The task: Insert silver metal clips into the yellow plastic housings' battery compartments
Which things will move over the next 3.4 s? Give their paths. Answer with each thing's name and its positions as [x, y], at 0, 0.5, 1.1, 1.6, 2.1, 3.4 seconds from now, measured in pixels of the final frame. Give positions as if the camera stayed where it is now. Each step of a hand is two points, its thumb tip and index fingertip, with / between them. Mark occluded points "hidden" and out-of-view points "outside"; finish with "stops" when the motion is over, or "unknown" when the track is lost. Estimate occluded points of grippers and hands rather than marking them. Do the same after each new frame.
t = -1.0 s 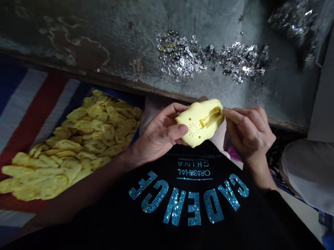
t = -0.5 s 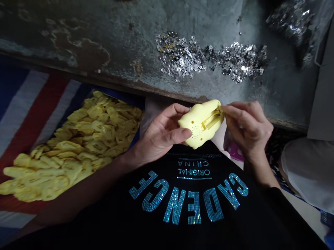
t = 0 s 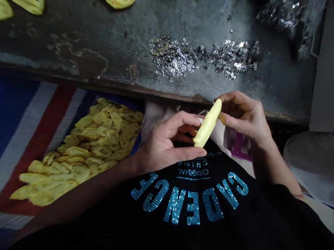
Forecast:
yellow plastic housing: [208, 124] [222, 144] [217, 125] [189, 123] hidden [190, 109]
left hand: [203, 157]/[201, 128] [217, 186]/[228, 117] [212, 157]/[215, 100] [190, 112]/[184, 109] unknown
right hand: [214, 120]/[216, 105] [223, 128]/[232, 112] [219, 117]/[229, 104] [192, 130]/[195, 117] [192, 111]/[190, 110] [216, 98]/[216, 97]

